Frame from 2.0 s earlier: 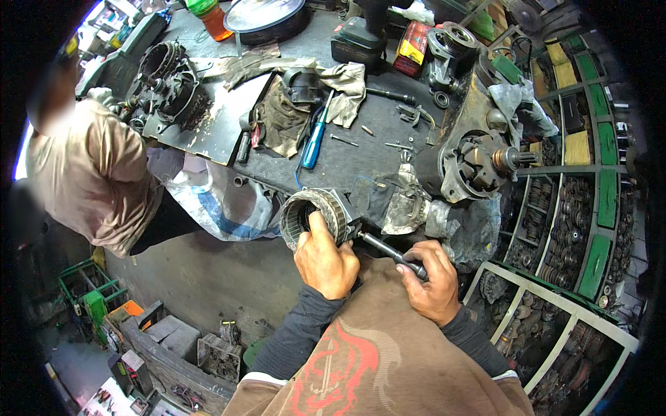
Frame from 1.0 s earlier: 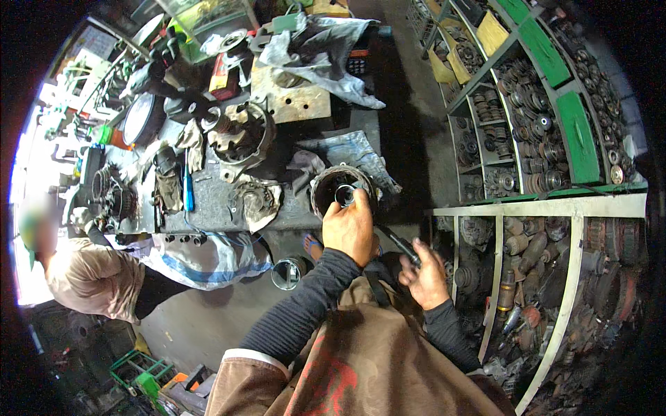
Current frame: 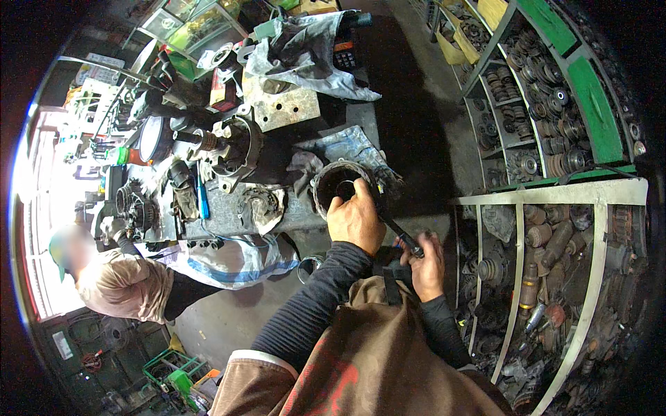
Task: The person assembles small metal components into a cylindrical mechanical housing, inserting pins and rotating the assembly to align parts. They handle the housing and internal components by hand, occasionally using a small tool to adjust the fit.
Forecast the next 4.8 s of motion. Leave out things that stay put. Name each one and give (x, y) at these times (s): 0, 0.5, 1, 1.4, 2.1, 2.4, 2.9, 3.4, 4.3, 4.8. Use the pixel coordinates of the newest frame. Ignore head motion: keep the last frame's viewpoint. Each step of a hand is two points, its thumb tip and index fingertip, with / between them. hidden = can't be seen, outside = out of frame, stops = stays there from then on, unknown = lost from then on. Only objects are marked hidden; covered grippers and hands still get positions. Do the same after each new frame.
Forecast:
cylindrical alternator stator housing: (344, 187) (343, 188) (345, 186) (343, 188) (348, 187) (353, 188) (359, 192) (359, 191) (347, 195) (342, 194)
black socket driver: (403, 236) (402, 232) (396, 231) (399, 232) (407, 231) (416, 234) hidden hidden (409, 244) (396, 234)
left hand: (366, 217)/(360, 191) (368, 218)/(357, 185) (366, 217)/(357, 186) (366, 218)/(355, 185) (371, 214)/(367, 196) (377, 209)/(372, 194) (382, 210)/(376, 198) (383, 207)/(378, 198) (371, 220)/(367, 204) (360, 219)/(352, 192)
right hand: (421, 234)/(415, 235) (417, 234)/(411, 235) (419, 232)/(414, 228) (414, 236)/(411, 230) (427, 234)/(416, 230) (430, 235)/(423, 226) (439, 238)/(426, 234) (441, 234)/(433, 232) (426, 241)/(416, 238) (413, 237)/(409, 231)

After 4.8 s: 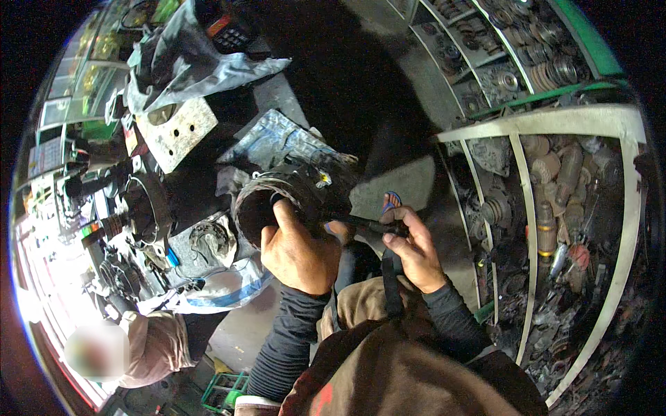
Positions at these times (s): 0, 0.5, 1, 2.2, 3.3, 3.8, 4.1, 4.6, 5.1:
black socket driver: (368, 224) (366, 225) (359, 221) (362, 225) (352, 221) (352, 222) (353, 221) (388, 227) (397, 234)
left hand: (316, 223)/(290, 199) (313, 224)/(288, 198) (313, 225)/(287, 200) (310, 226)/(288, 199) (313, 224)/(289, 197) (314, 225)/(290, 197) (313, 224)/(292, 197) (307, 265)/(285, 243) (323, 271)/(291, 241)
right hand: (389, 222)/(384, 213) (368, 236)/(377, 222) (368, 227)/(376, 217) (363, 236)/(370, 215) (358, 230)/(372, 222) (360, 225)/(365, 226) (361, 229)/(367, 218) (376, 235)/(383, 220) (385, 215)/(385, 231)

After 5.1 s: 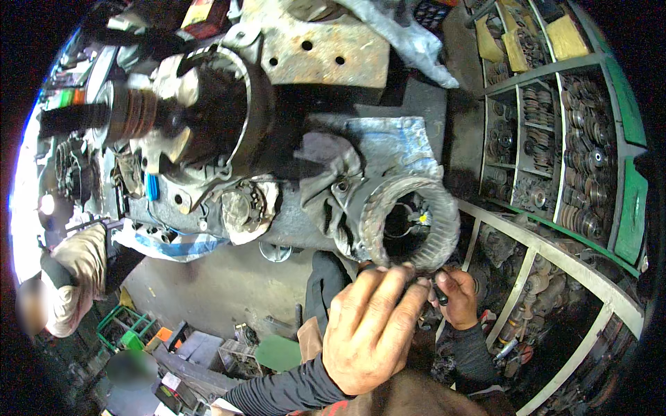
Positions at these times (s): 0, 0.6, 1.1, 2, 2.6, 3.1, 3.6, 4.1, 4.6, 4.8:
cylindrical alternator stator housing: (408, 222) (407, 225) (381, 208) (358, 221) (356, 214) (356, 214) (347, 214) (353, 221) (346, 217) (346, 222)
black socket driver: (439, 292) (434, 279) (414, 274) (397, 271) (405, 271) (407, 272) (405, 270) (409, 271) (410, 270) (396, 265)
left hand: (406, 317)/(411, 286) (398, 290)/(378, 232) (383, 233)/(374, 223) (362, 236)/(386, 221) (344, 245)/(360, 221) (343, 244)/(381, 214) (349, 241)/(376, 219) (355, 259)/(373, 238) (344, 247)/(375, 227) (343, 259)/(361, 239)
right hand: (441, 273)/(424, 282) (424, 281)/(428, 268) (412, 280)/(415, 261) (405, 282)/(394, 283) (406, 281)/(401, 265) (408, 281)/(401, 260) (406, 277)/(401, 270) (406, 279)/(404, 269) (406, 277)/(403, 256) (402, 274)/(401, 277)

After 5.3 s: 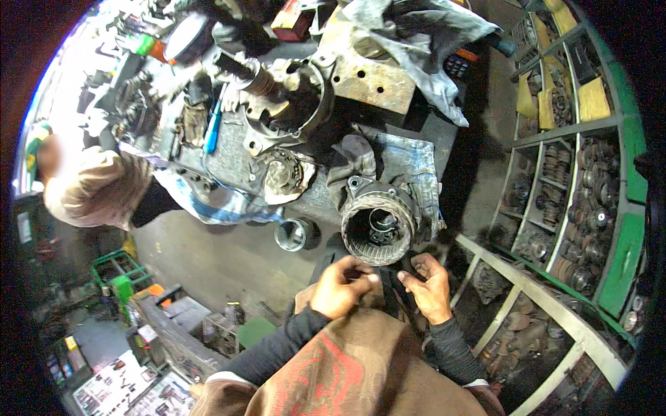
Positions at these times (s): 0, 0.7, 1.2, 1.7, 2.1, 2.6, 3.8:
cylindrical alternator stator housing: (378, 223) (389, 230) (396, 227) (395, 229) stops
left hand: (375, 280)/(371, 274) (417, 266)/(414, 251) (414, 265)/(413, 251) (413, 266)/(415, 255) (413, 269)/(417, 259) (412, 267)/(415, 256) (411, 266)/(413, 250)
right hand: (399, 274)/(407, 264) (425, 263)/(419, 254) (429, 254)/(416, 243) (438, 247)/(435, 240) (430, 252)/(424, 251) (432, 234)/(433, 245) (436, 250)/(426, 244)

